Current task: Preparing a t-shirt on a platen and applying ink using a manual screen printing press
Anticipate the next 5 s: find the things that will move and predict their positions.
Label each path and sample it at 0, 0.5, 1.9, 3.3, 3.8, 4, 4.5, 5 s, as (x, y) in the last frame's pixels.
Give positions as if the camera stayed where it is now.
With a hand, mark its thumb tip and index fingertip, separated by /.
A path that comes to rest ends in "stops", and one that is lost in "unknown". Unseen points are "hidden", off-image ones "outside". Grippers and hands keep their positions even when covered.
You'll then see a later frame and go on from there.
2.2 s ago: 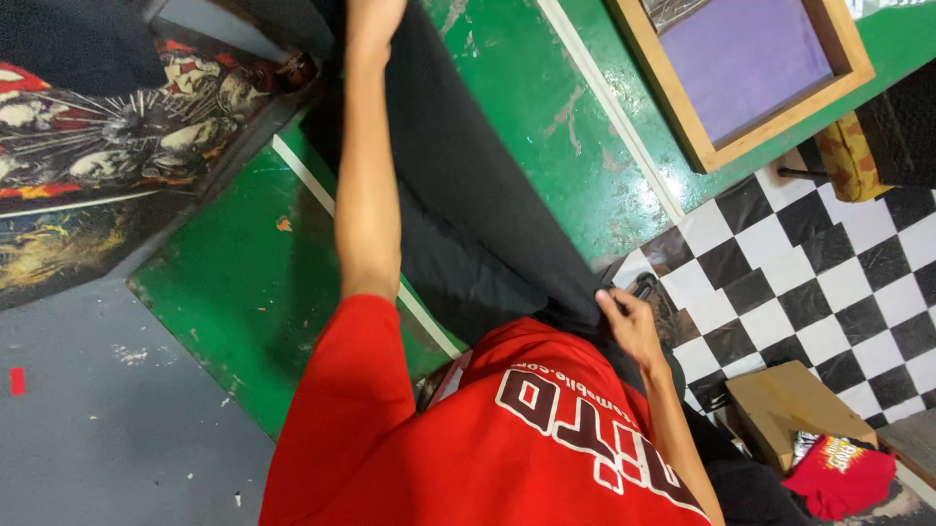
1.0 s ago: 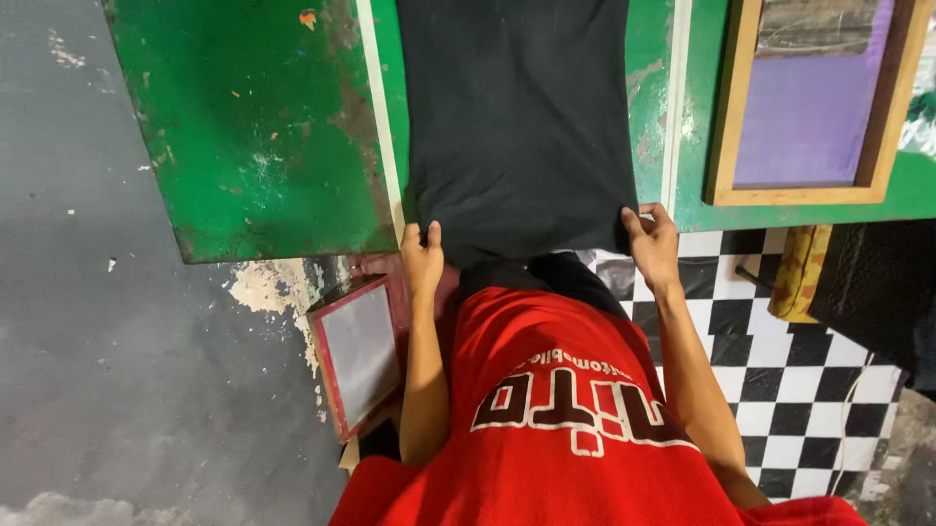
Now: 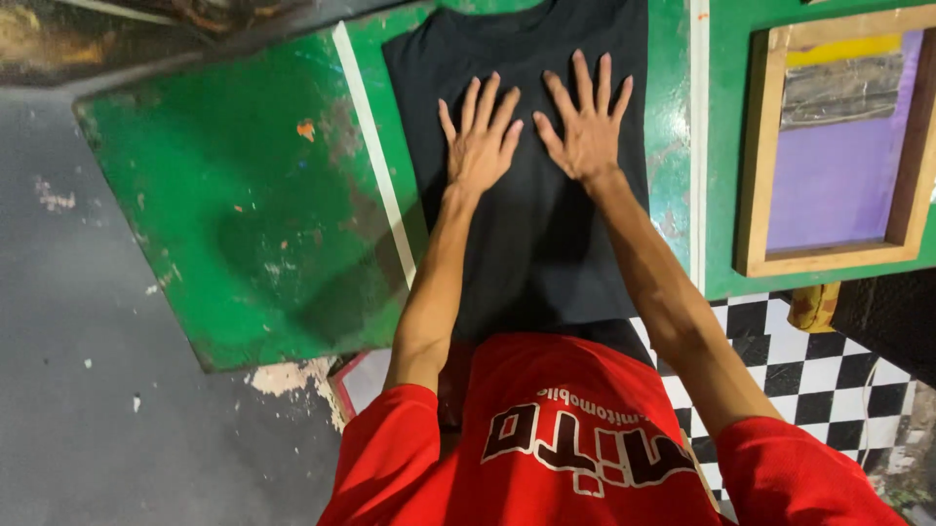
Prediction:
black t-shirt: (529, 168) (529, 154) (484, 182) stops
wooden screen frame with purple mesh: (837, 143) (837, 143) (771, 165) (487, 190) (480, 186) stops
squeegee with yellow blade: (842, 82) (842, 82) (842, 82) (842, 82) (842, 82) (465, 136) (471, 140) (473, 128)
left hand: (519, 125)/(517, 93) (522, 206)/(512, 166) (695, 189)/(671, 176) (431, 209)/(417, 206) (436, 208)/(404, 182) (451, 196)/(457, 142) (465, 159)/(471, 121) (465, 145)/(470, 107)
right hand: (534, 116)/(547, 73) (550, 187)/(561, 142) (843, 206)/(876, 174) (549, 224)/(568, 198) (539, 218)/(562, 189) (536, 219)/(552, 184) (543, 207)/(552, 178) (544, 196)/(552, 168)

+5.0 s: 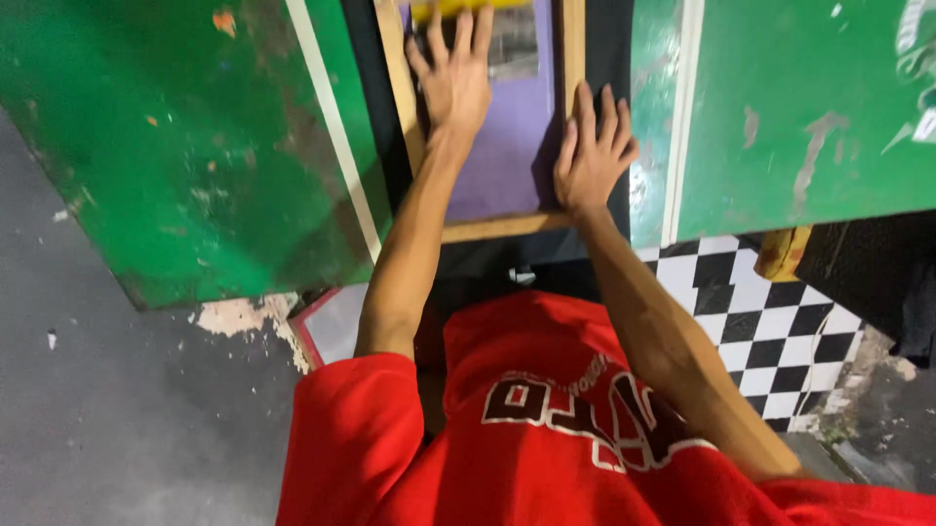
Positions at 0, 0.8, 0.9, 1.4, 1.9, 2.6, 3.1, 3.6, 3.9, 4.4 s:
squeegee with yellow blade: (477, 39) (487, 72) (484, 54) (496, 222) (482, 54) (489, 202) (488, 71) (493, 202) (482, 59) (496, 242)
left hand: (470, 58)/(482, 3) (479, 110)/(494, 49) (476, 86)/(489, 26) (492, 239)/(500, 196) (476, 92)/(491, 33) (493, 223)/(500, 171) (481, 108)/(494, 48) (489, 225)/(500, 168) (475, 100)/(488, 35) (491, 253)/(501, 212)
right hand: (569, 125)/(581, 89) (571, 142)/(583, 107) (571, 143)/(583, 108) (571, 138)/(583, 103) (570, 142)/(583, 105) (569, 143)/(582, 106) (570, 145)/(582, 108) (567, 146)/(579, 109) (566, 149)/(578, 113) (564, 154)/(575, 118)

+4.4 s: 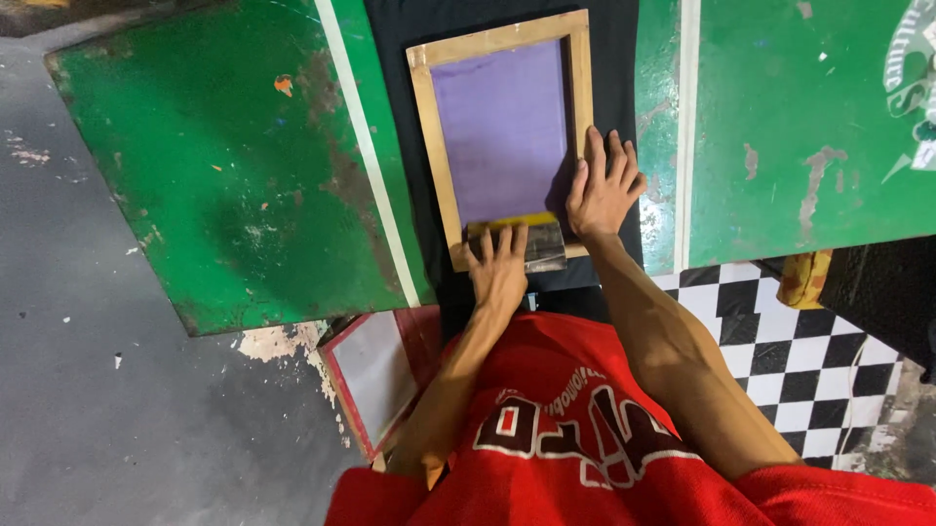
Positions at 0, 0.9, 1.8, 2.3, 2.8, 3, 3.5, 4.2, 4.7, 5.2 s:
wooden screen frame with purple mesh: (503, 139) (503, 139) (512, 173) (527, 222) (528, 210) (520, 179) (513, 130) (498, 117) stops
squeegee with yellow blade: (516, 244) (508, 94) (508, 94) (508, 94) (508, 94) (508, 94) (508, 94) (504, 66) (503, 174) (490, 69)
left hand: (512, 259)/(521, 219) (510, 209)/(511, 155) (502, 266)/(497, 242) (505, 277)/(500, 246) (507, 271)/(500, 241) (501, 270)/(499, 244) (501, 202)/(499, 170) (512, 116)/(519, 48) (510, 192)/(524, 142) (496, 106)/(513, 49)
right hand: (580, 161)/(590, 128) (587, 165)/(597, 132) (584, 267)/(588, 241) (604, 272)/(610, 249) (602, 269)/(610, 243) (589, 267)/(596, 243) (576, 190)/(597, 158) (579, 151)/(586, 123) (573, 136)/(582, 103) (570, 144)/(577, 110)

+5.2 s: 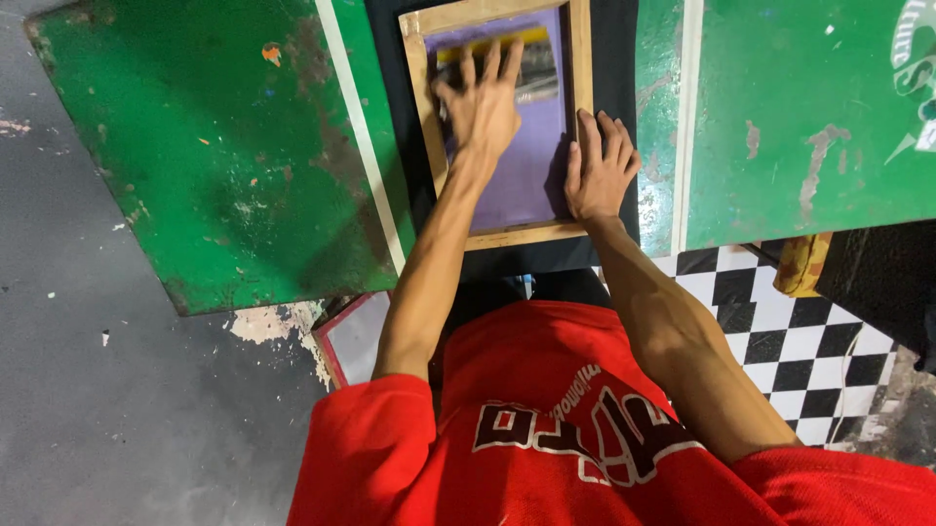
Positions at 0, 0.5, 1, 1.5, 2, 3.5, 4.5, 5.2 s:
wooden screen frame with purple mesh: (502, 117) (502, 117) (502, 117) (502, 117) (502, 117) (502, 117) (502, 117) (496, 148)
squeegee with yellow blade: (497, 67) (505, 177) (499, 92) (511, 189) (503, 87) (521, 194) (503, 97) (498, 124)
left hand: (500, 105)/(519, 47) (509, 199)/(526, 149) (506, 137)/(521, 66) (516, 214)/(527, 161) (505, 130)/(523, 63) (519, 218)/(536, 170) (510, 175)/(523, 114) (492, 238)/(487, 217)
right hand: (574, 145)/(582, 111) (574, 148)/(584, 115) (575, 149)/(585, 117) (579, 149)/(589, 117) (576, 151)/(587, 120) (577, 160)/(586, 128) (578, 166)/(587, 135) (557, 253)/(566, 220)

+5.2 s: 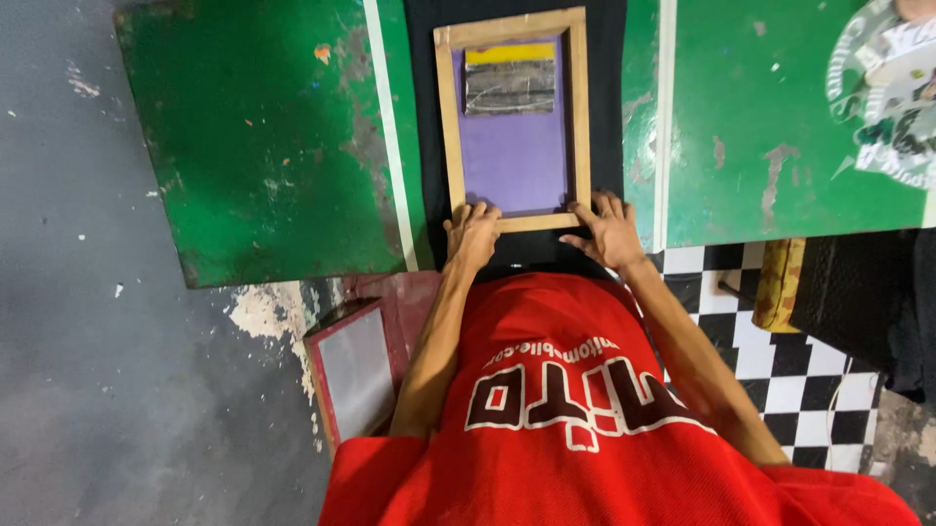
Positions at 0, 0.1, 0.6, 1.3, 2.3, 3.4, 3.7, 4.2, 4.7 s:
wooden screen frame with purple mesh: (513, 121) (522, 131) (541, 137) (530, 135) (512, 97) stops
squeegee with yellow blade: (509, 79) (509, 79) (509, 79) (509, 79) (519, 47) (518, 157) (515, 49) (521, 182) (518, 58)
left hand: (501, 235)/(497, 214) (502, 240)/(499, 216) (511, 225)/(512, 198) (504, 234)/(504, 215) (501, 114)/(526, 58) (514, 209)/(523, 160) (511, 103)/(521, 55) (514, 223)/(524, 181) (511, 119)/(523, 57)
right hand: (563, 240)/(571, 210) (569, 241)/(577, 217) (592, 221)/(605, 192) (580, 231)/(590, 208) (575, 129)/(583, 110) (571, 122)/(581, 95) (570, 125)/(580, 99) stops

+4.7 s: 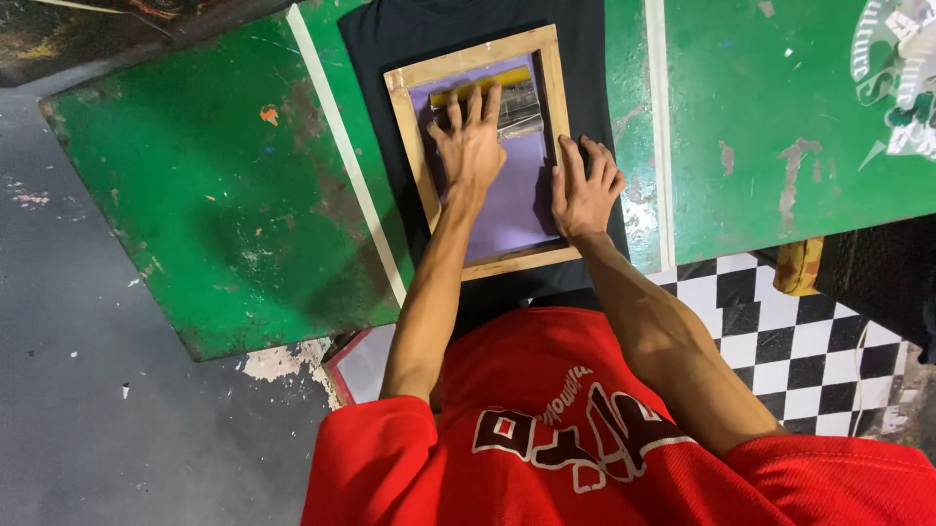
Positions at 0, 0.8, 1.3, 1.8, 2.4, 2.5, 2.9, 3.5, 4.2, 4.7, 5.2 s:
wooden screen frame with purple mesh: (483, 152) (483, 152) (483, 152) (483, 152) (483, 152) (483, 152) (483, 152) (483, 152) (472, 198) (472, 225) (479, 182)
squeegee with yellow blade: (486, 107) (489, 166) (479, 151) (482, 178) (494, 234) (498, 249) (482, 136) (466, 150) stops
left hand: (491, 150)/(495, 84) (497, 202)/(500, 141) (492, 186)/(495, 127) (490, 202)/(495, 150) (500, 253)/(505, 201) (503, 265)/(506, 214) (490, 159)/(495, 101) (495, 254)/(489, 208) (467, 277)/(465, 252) (462, 285)/(460, 258) (473, 271)/(474, 248)
right hand: (556, 169)/(563, 140) (556, 171)/(562, 141) (555, 171)/(561, 141) (553, 173)/(560, 142) (551, 172)/(557, 141) (551, 170)/(557, 140) (553, 175)/(560, 145) (555, 175)/(566, 140) (548, 268)/(552, 241) (554, 274)/(559, 246) (554, 265)/(558, 241)

